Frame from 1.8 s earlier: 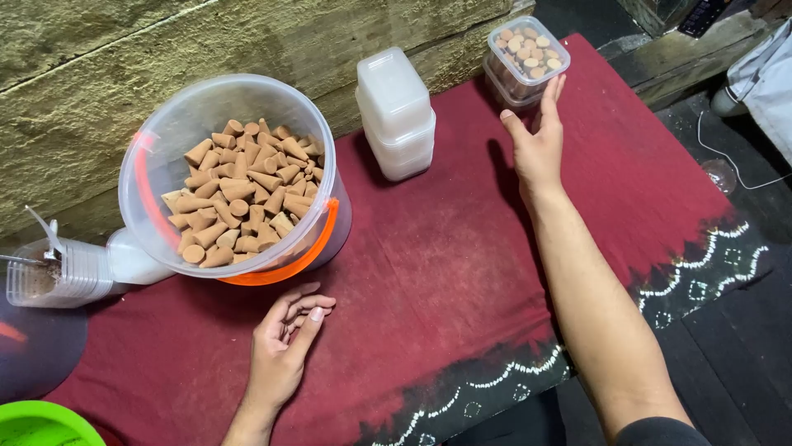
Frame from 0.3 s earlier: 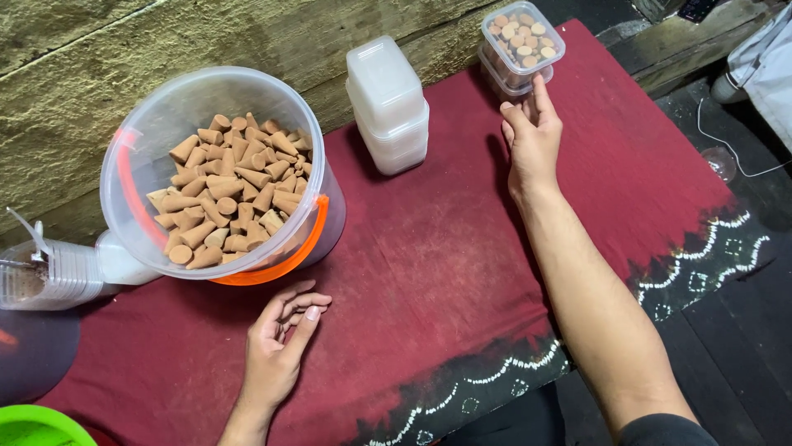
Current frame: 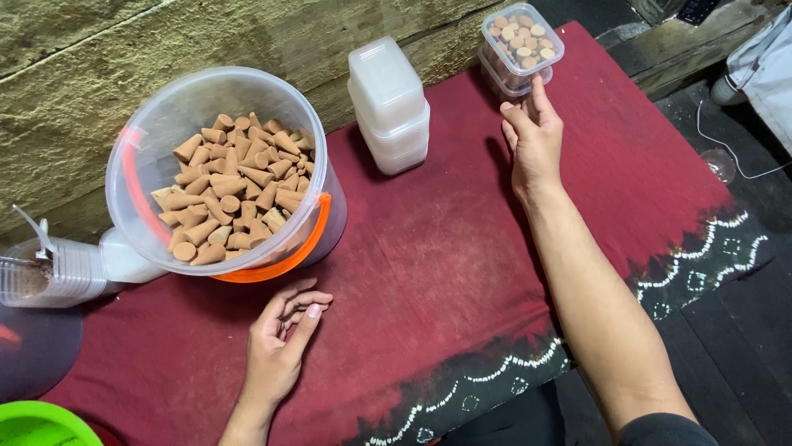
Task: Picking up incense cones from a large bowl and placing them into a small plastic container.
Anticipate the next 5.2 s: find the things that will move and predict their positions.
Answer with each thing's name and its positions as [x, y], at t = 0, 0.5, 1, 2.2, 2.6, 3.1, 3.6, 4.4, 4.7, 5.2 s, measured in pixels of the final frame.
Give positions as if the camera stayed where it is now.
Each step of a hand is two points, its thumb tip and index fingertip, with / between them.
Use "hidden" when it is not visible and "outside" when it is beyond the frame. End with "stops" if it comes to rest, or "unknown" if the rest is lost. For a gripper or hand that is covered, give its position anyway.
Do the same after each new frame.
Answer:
small clear plastic container: [385, 76] [385, 76] [385, 76] [386, 70] [394, 54] [392, 47] [456, 39] [372, 334] [356, 353] [353, 325]
small clear plastic container: hidden hidden hidden hidden [361, 86] [357, 88] [432, 309] [432, 309] [432, 309] [463, 277]
left hand: [317, 310]/[316, 289] [307, 305]/[307, 283] [310, 301]/[309, 277] [312, 307]/[312, 283] [316, 307]/[313, 282] [315, 310]/[311, 286] [314, 310]/[318, 289] [345, 406]/[323, 303] [357, 408]/[323, 320] [356, 384]/[311, 308]
right hand: [503, 105]/[537, 76] [495, 113]/[530, 87] [408, 171]/[409, 126] [360, 147]/[352, 96] [367, 134]/[350, 83] [374, 122]/[357, 82] [448, 90]/[473, 44] [367, 301]/[354, 297] [360, 317]/[343, 295] [420, 259]/[446, 231]

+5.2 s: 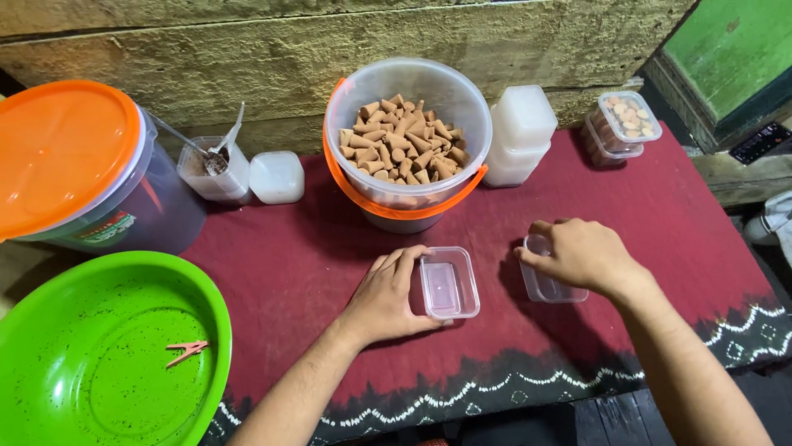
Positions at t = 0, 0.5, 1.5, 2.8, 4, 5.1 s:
small clear plastic container: [553, 270] [582, 78] [528, 105] [528, 114] stops
left hand: [446, 327]/[431, 253] [450, 330]/[429, 257] [447, 329]/[429, 257] [440, 340]/[425, 253] [365, 181]/[299, 154] [430, 151]/[435, 142]
right hand: [515, 249]/[534, 238] [557, 87]/[623, 88] [510, 122]/[541, 98] [487, 174]/[509, 122] [478, 179]/[473, 146] [481, 178]/[473, 149]

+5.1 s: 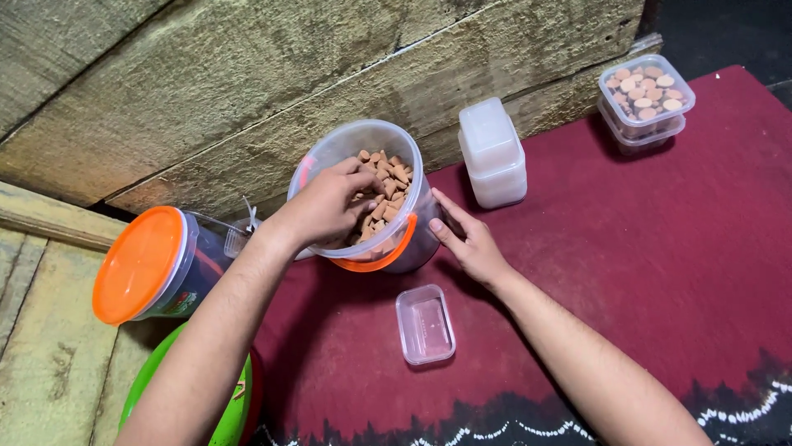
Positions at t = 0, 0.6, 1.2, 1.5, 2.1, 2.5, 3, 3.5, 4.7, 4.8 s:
brown incense cone: hidden [361, 190] [322, 229] [405, 296] [438, 300] stops
brown incense cone: hidden hidden hidden hidden hidden hidden hidden hidden [363, 193] [351, 184]
left hand: [375, 206]/[381, 194] [360, 189]/[359, 184] [282, 256]/[283, 231] [388, 299]/[382, 289] [416, 295]/[415, 287] [424, 296]/[425, 290] [422, 302]/[426, 290] [420, 304]/[420, 288] [345, 199]/[353, 194] [331, 197]/[339, 190]

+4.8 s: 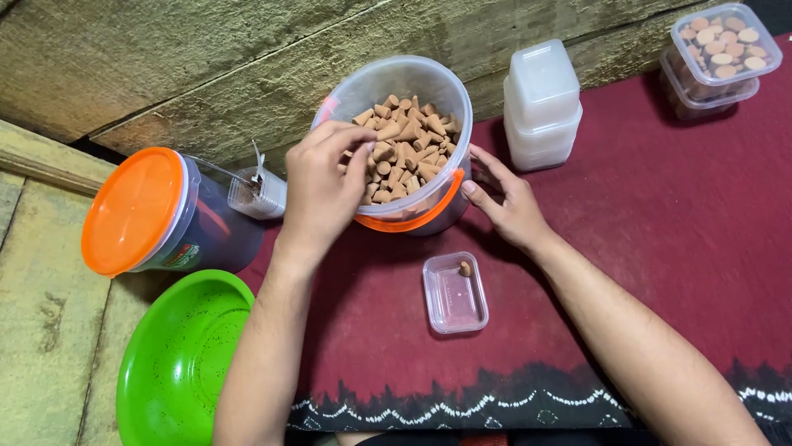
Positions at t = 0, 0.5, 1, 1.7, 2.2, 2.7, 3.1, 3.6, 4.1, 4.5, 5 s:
clear bucket of incense cones with orange handle: [396, 144] [396, 144] [396, 144] [396, 144] [396, 144] [391, 147] [401, 163] [381, 148] [369, 150] [381, 154] [387, 159]
brown incense cone: [387, 131] [439, 276] stops
left hand: [367, 145]/[379, 136] [416, 284]/[437, 273] [426, 282]/[433, 281] [430, 274]/[437, 266] [308, 206]/[322, 203] [342, 188]/[318, 152] [360, 241]/[325, 176] [332, 219]/[310, 155] [335, 211]/[304, 159] [327, 209]/[306, 168] [336, 240]/[336, 215]
right hand: [462, 182]/[468, 145] [464, 187]/[468, 146] [463, 184]/[468, 145] [462, 184]/[467, 145] [465, 182]/[469, 145] [472, 206]/[459, 164] [471, 240]/[477, 141] [455, 207]/[451, 151] [411, 180]/[397, 149] [416, 150]/[444, 85] [475, 175]/[462, 83]

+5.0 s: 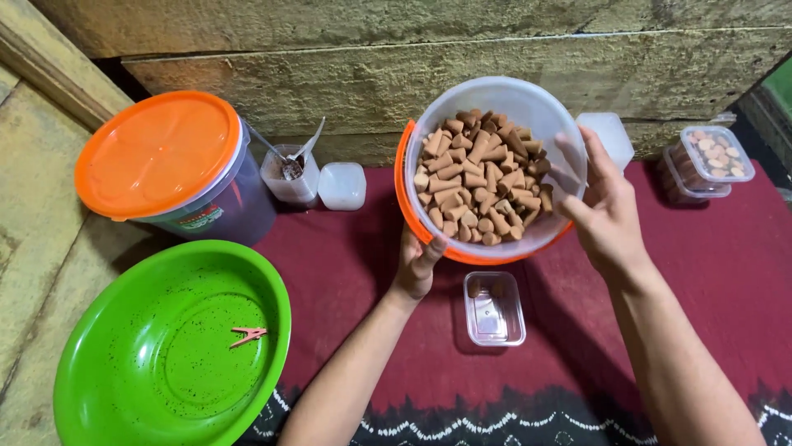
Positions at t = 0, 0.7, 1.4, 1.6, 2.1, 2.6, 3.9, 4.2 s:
clear bucket of incense cones with orange handle: [494, 170] [500, 181] [499, 180] [500, 178] [500, 182] [505, 188] stops
brown incense cone: hidden hidden [519, 191] [522, 275] [513, 306] [498, 293] [489, 305] [489, 303]
left hand: [446, 231]/[440, 209] [468, 239]/[465, 202] [455, 236]/[447, 191] [457, 236]/[450, 191] [454, 239]/[451, 201] [454, 244]/[450, 206] stops
right hand: [565, 202]/[583, 123] [539, 192]/[540, 163] [528, 202]/[514, 178] [533, 277]/[530, 268] [524, 307]/[517, 296] [511, 298]/[505, 293] [495, 309]/[492, 301] [502, 309]/[499, 297]

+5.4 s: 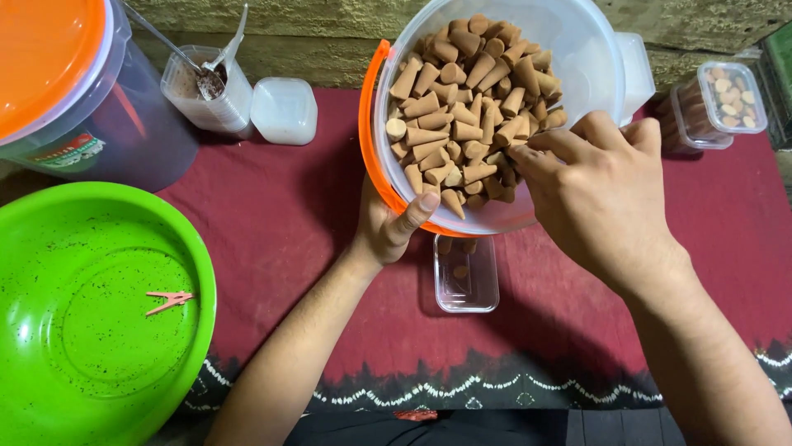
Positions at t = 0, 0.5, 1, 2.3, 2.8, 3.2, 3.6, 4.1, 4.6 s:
brown incense cone: [512, 150] [513, 157] [456, 288] [440, 284] stops
brown incense cone: hidden hidden hidden hidden [472, 180] [498, 219] [469, 277] [454, 268] [449, 264]
left hand: [436, 193]/[435, 129] [433, 194]/[420, 117] [438, 196]/[441, 136] [435, 196]/[419, 121] [433, 197]/[427, 127] [438, 195]/[427, 125] [440, 198]/[456, 171] [438, 192]/[428, 128] [438, 193]/[431, 127]
right hand: [537, 154]/[530, 163] [526, 151]/[528, 160] [474, 295]/[459, 287] [493, 204]/[496, 185] [484, 172]/[477, 169] [505, 239]/[521, 230] [478, 290]/[475, 281] [481, 265]/[466, 271] [475, 266]/[462, 270]

